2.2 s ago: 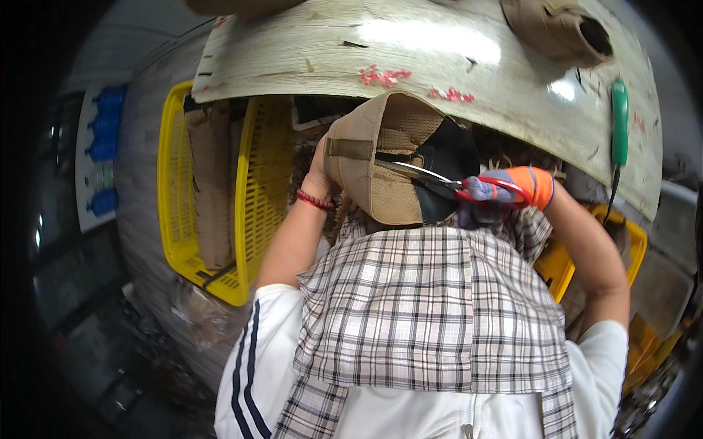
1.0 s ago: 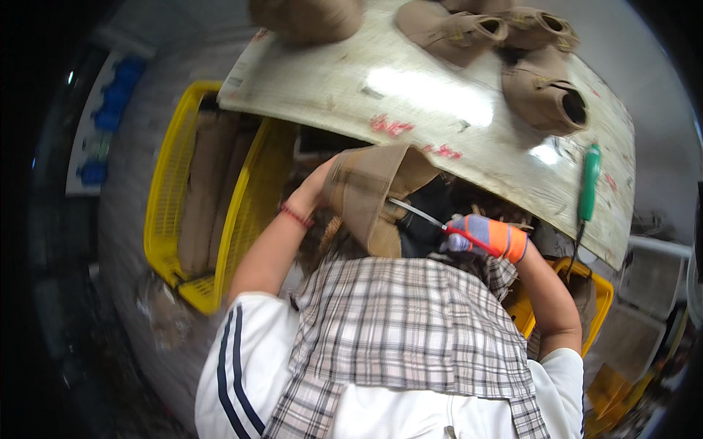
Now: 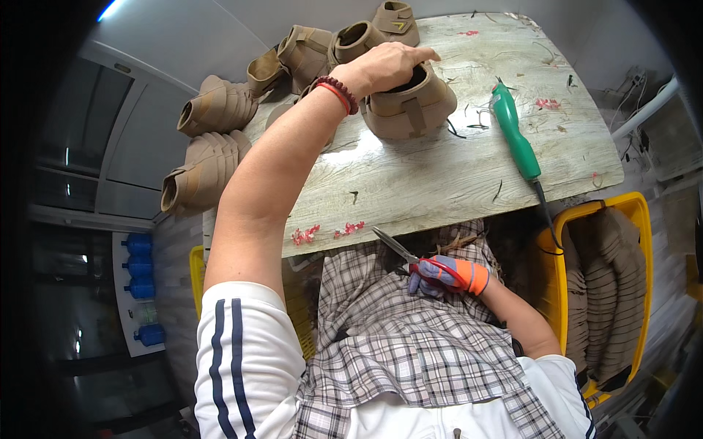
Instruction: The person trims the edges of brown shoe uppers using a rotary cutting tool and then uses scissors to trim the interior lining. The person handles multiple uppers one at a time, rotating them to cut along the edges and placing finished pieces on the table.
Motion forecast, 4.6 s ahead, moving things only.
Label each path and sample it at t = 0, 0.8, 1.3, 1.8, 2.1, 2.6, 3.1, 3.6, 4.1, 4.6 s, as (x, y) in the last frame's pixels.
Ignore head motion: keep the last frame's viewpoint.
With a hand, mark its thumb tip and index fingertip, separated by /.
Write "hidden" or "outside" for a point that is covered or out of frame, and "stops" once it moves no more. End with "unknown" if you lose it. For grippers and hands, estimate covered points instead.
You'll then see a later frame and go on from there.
red-handled scissors: (415, 261) (444, 251) (467, 99) (462, 91) (460, 91) (452, 93) (461, 90) (476, 108) (491, 201) (490, 223)
brown shoe upper: (409, 101) (331, 52) (330, 109) (332, 109) (333, 107) (331, 114) (335, 103) (333, 95) (412, 98) (416, 106)
brown shoe upper: (279, 116) (279, 116) hidden hidden hidden hidden hidden hidden hidden (300, 121)
left hand: (403, 66)/(435, 56) (325, 24)/(345, 12) (317, 81)/(335, 70) (320, 79)/(338, 69) (320, 79)/(340, 67) (324, 79)/(341, 70) (321, 75)/(341, 66) (325, 63)/(343, 53) (428, 73)/(437, 73) (328, 92)/(316, 88)
right hand: (421, 264)/(415, 295) (445, 263)/(442, 259) (455, 129)/(492, 106) (457, 120)/(491, 98) (459, 117)/(491, 97) (457, 118)/(485, 100) (458, 121)/(486, 100) (480, 136)/(504, 108) (484, 231)/(510, 201) (480, 244)/(506, 228)

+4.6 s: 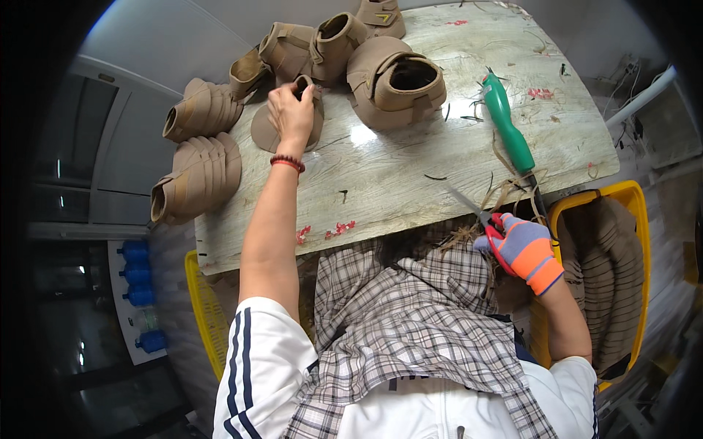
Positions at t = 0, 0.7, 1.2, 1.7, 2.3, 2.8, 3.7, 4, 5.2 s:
red-handled scissors: (485, 218) (431, 239) (403, 252) (398, 250) (366, 254) (365, 254) (405, 292) (399, 277) (367, 291)
brown shoe upper: (288, 119) (333, 264) (359, 277) (358, 277) (358, 276) (359, 276) (365, 287) (363, 287) (353, 287)
left hand: (317, 86)/(304, 83) (268, 286)/(284, 266) (312, 293)/(324, 282) (317, 283)/(327, 269) (316, 281)/(327, 267) (316, 279)/(325, 267) (336, 311)/(336, 298) stops
right hand: (475, 240)/(501, 223) (434, 259)/(431, 236) (417, 258)/(411, 241) (415, 258)/(409, 241) (381, 258)/(376, 242) (384, 256)/(376, 242) (415, 300)/(415, 281) (410, 283)/(406, 268) (381, 290)/(381, 277)

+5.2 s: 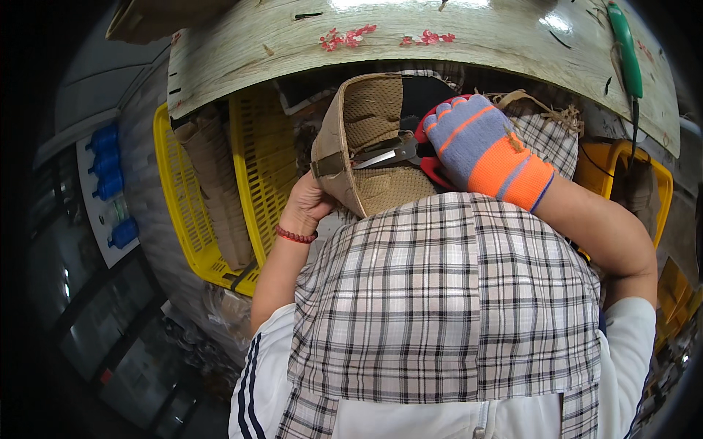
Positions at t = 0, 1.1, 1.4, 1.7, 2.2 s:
red-handled scissors: (409, 149) (461, 143) (467, 149) (449, 157) (422, 156)
brown shoe upper: (376, 143) (385, 147) (389, 150) (386, 149) (381, 148)
right hand: (431, 152)/(435, 134) (478, 159)/(484, 134) (486, 163)/(489, 139) (472, 171)/(478, 149) (450, 176)/(458, 153)

